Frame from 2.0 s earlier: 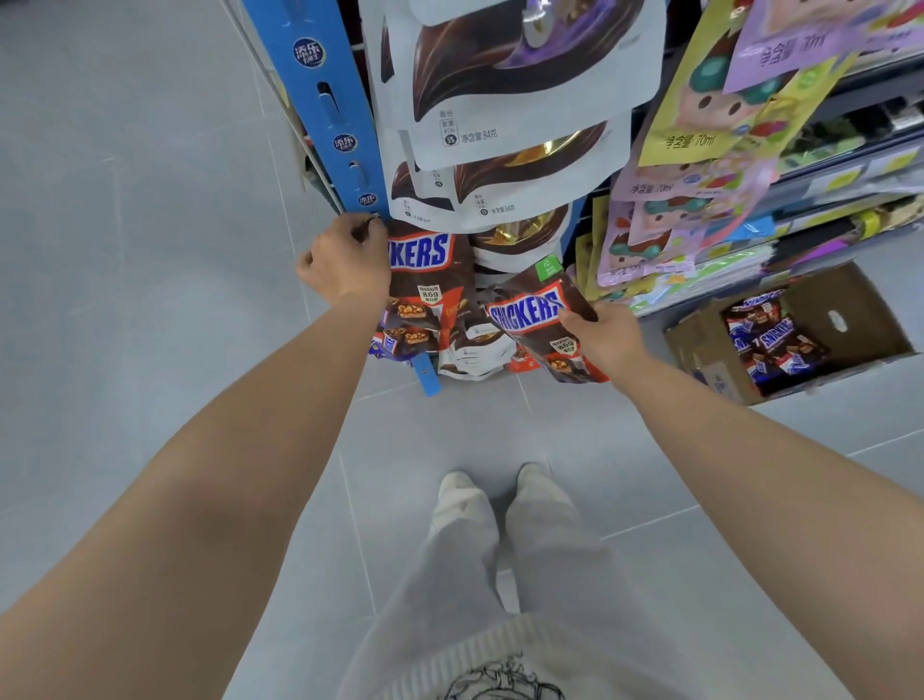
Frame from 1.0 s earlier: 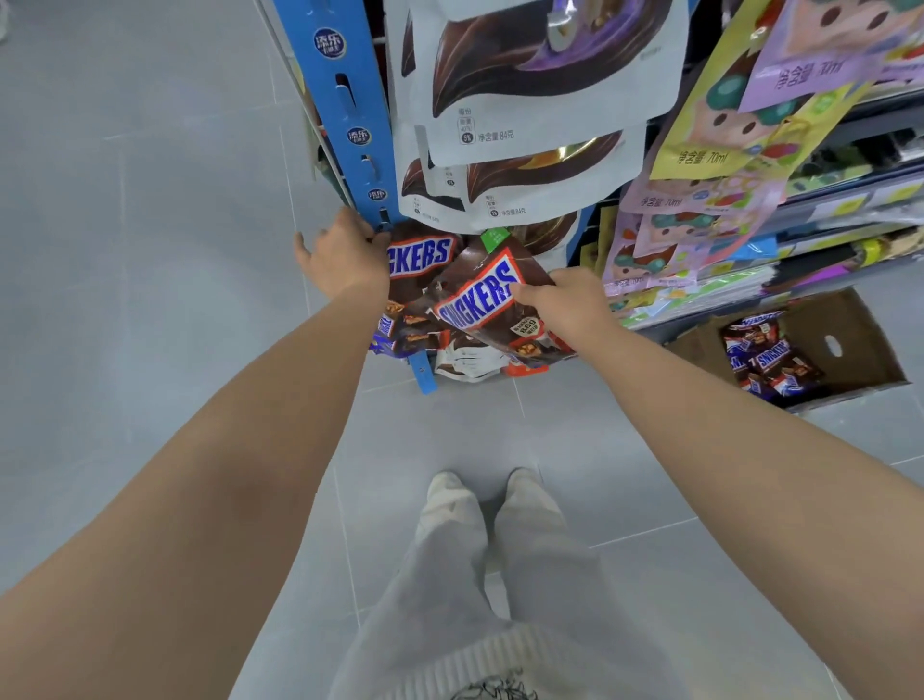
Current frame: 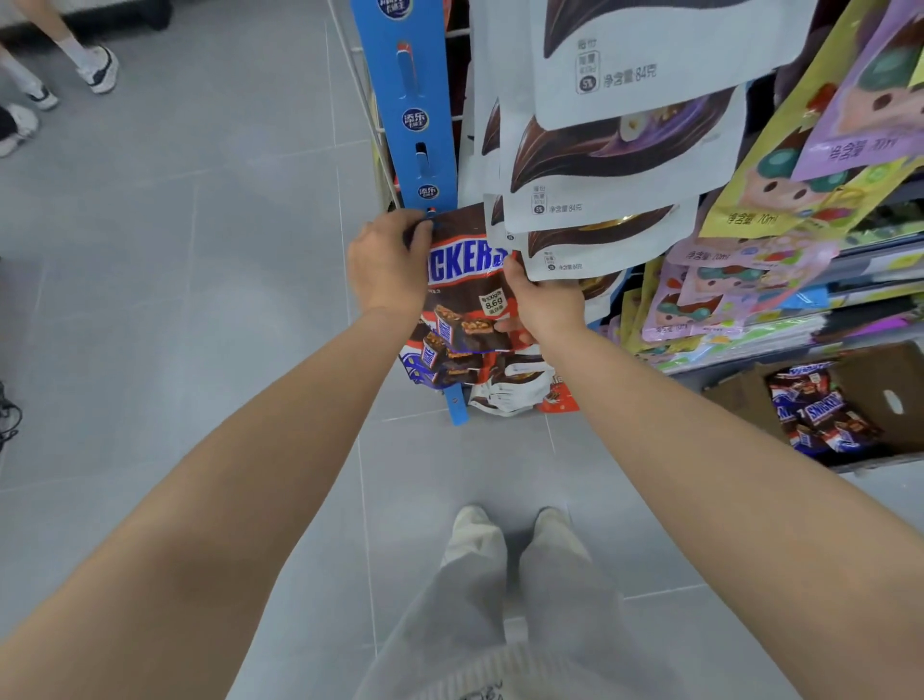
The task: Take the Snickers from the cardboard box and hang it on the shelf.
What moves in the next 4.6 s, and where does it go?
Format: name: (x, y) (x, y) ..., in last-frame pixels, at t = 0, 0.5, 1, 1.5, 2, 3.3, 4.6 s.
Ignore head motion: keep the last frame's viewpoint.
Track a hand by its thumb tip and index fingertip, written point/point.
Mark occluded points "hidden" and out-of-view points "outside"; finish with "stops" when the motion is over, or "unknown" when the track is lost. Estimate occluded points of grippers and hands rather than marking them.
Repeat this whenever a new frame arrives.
brown Snickers bag: (465, 281) (466, 286) (456, 301) (430, 292) stops
brown Snickers bag: (836, 421) (836, 421) (836, 421) (836, 421) (836, 421) (865, 411) (809, 436)
left hand: (425, 216)/(421, 212) (431, 211)/(430, 233) (424, 243)/(405, 234) (472, 285)/(469, 284) (856, 349)/(842, 356) (843, 387)/(828, 373) (800, 377)/(795, 371)
right hand: (504, 252)/(520, 257) (516, 255)/(532, 250) (490, 274)/(491, 308) (509, 313)/(516, 320) (897, 386)/(889, 406) (895, 408)/(886, 413) (835, 420)/(841, 421)

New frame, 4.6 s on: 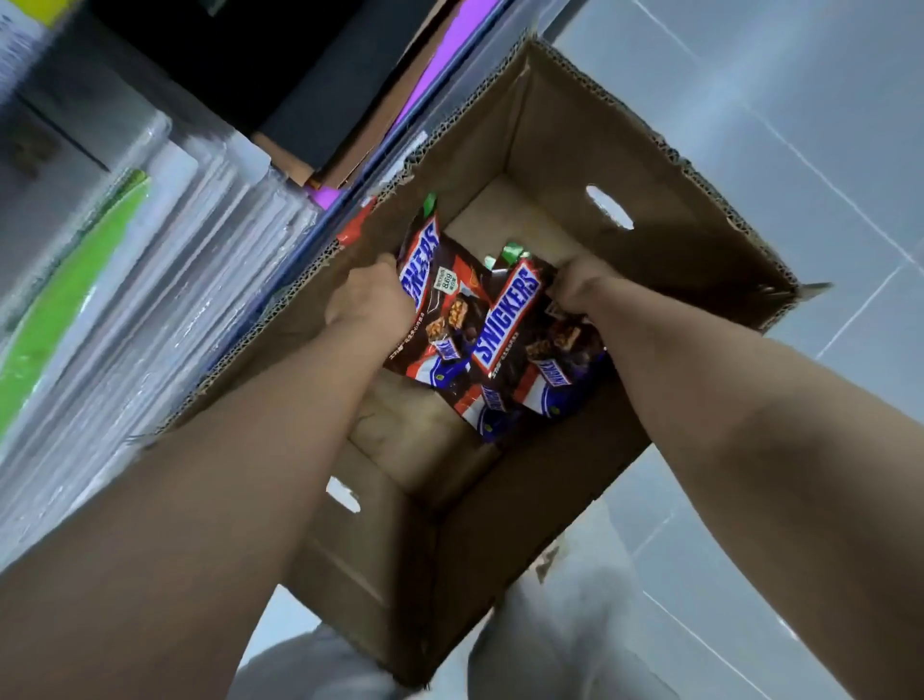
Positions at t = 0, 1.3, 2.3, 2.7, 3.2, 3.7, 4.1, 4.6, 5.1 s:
brown Snickers bag: (436, 306) (262, 420) hidden hidden hidden hidden hidden hidden hidden
left hand: (391, 290)/(388, 269) (196, 296)/(208, 258) unknown
right hand: (542, 295)/(559, 280) (546, 194)/(548, 253) unknown

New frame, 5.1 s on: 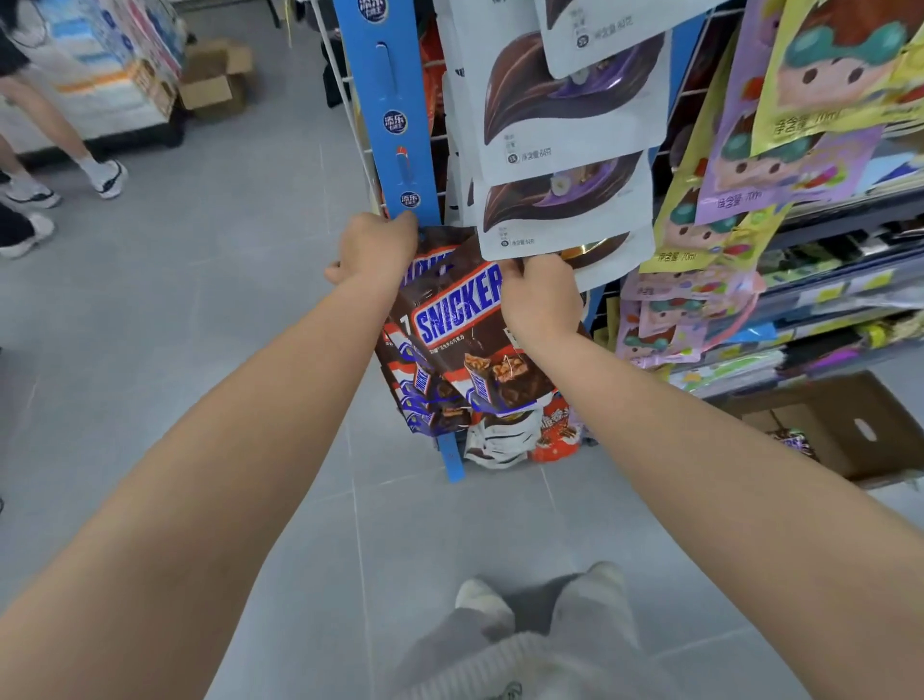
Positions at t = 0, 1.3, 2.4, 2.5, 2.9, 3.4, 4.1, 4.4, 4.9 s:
brown Snickers bag: (430, 264) (425, 359) (425, 359) (425, 359) (425, 359) (425, 359) (425, 359) hidden hidden
brown Snickers bag: (474, 329) (451, 322) (423, 252) (419, 248) (420, 245) (411, 266) (403, 267) stops
left hand: (401, 214)/(403, 247) (406, 262)/(407, 249) (396, 153)/(391, 147) (394, 147)/(393, 146) (401, 132)/(389, 158) (379, 205)/(369, 178) (507, 294)/(512, 293) (753, 341)/(748, 326) outside
right hand: (504, 250)/(509, 264) (480, 253)/(477, 286) (442, 231)/(452, 161) (430, 245)/(448, 154) (409, 273)/(446, 165) (405, 280)/(426, 187) (523, 310)/(509, 309) (769, 350)/(755, 344) outside

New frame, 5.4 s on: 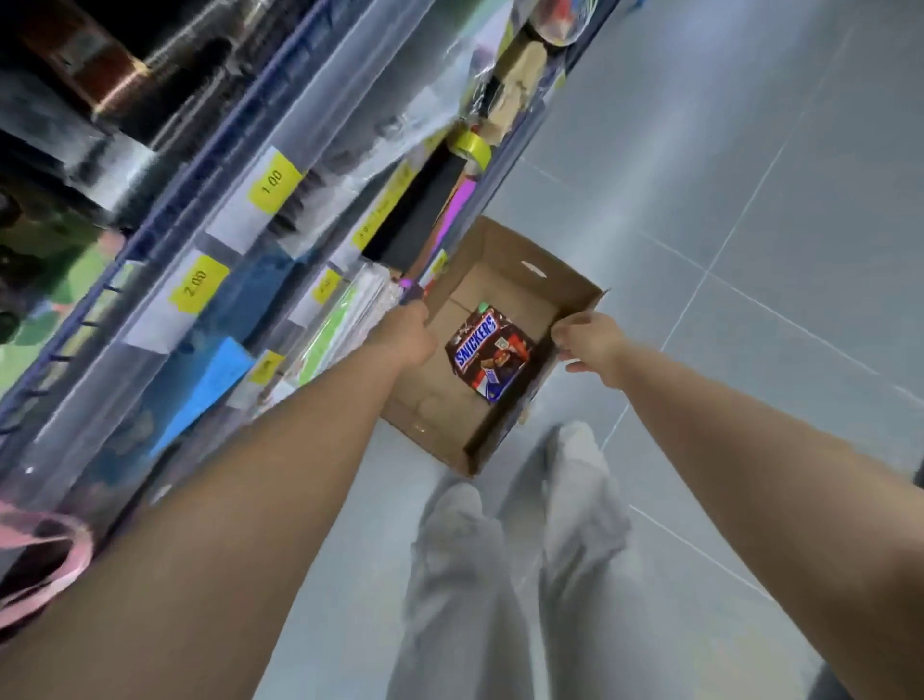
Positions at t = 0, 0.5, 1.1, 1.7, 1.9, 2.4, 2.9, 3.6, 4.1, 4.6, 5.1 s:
brown Snickers bag: (489, 354) (489, 354) (480, 351) (382, 314) (204, 479) hidden hidden hidden hidden hidden hidden
left hand: (426, 332)/(422, 316) (444, 342)/(436, 334) (442, 352)/(431, 333) (317, 344)/(331, 349) (42, 590)/(97, 542) unknown
right hand: (558, 333)/(549, 333) (497, 314)/(500, 317) (484, 334)/(483, 327) (396, 273)/(394, 275) (197, 423)/(278, 401) unknown

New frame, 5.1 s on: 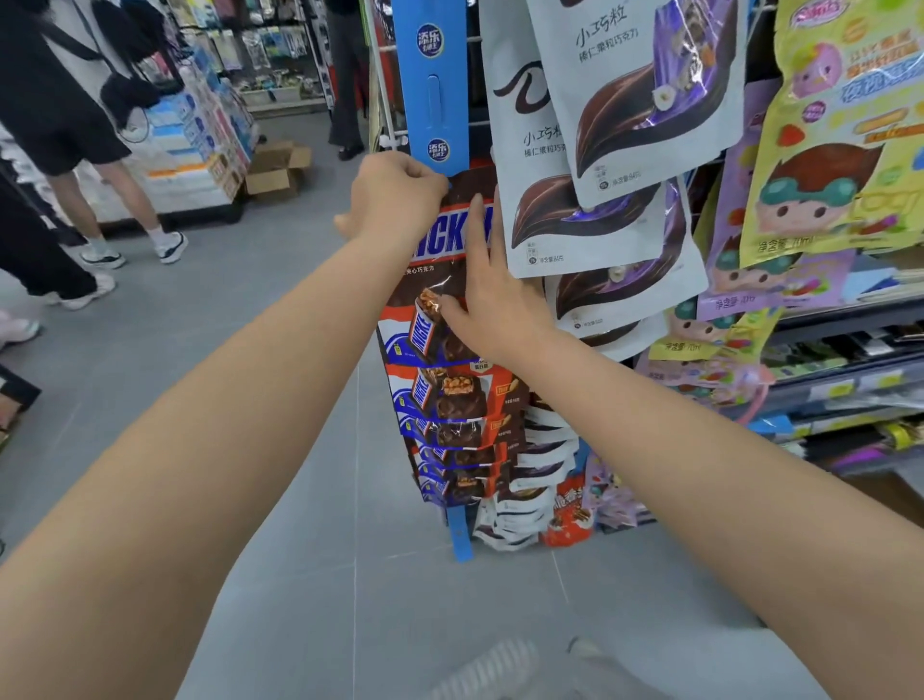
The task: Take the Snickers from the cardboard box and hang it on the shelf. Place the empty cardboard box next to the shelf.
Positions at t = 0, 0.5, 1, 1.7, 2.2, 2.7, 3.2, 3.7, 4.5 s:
brown Snickers bag: (448, 264) (447, 284) (447, 295) (510, 381) hidden hidden hidden hidden hidden
open cardboard box: (892, 494) (892, 494) (892, 494) (892, 494) (892, 494) (892, 494) (868, 535) outside outside
left hand: (440, 167)/(437, 191) (436, 189)/(427, 205) (399, 255)/(405, 223) (840, 470)/(840, 466) (894, 514)/(876, 500) (799, 514)/(776, 502) (784, 538)/(788, 536) outside/(922, 503) outside
right hand: (439, 287)/(478, 192) (445, 308)/(472, 213) (461, 360)/(467, 270) (873, 544)/(866, 497) outside (909, 587)/(910, 598) (889, 604)/(878, 609) outside outside

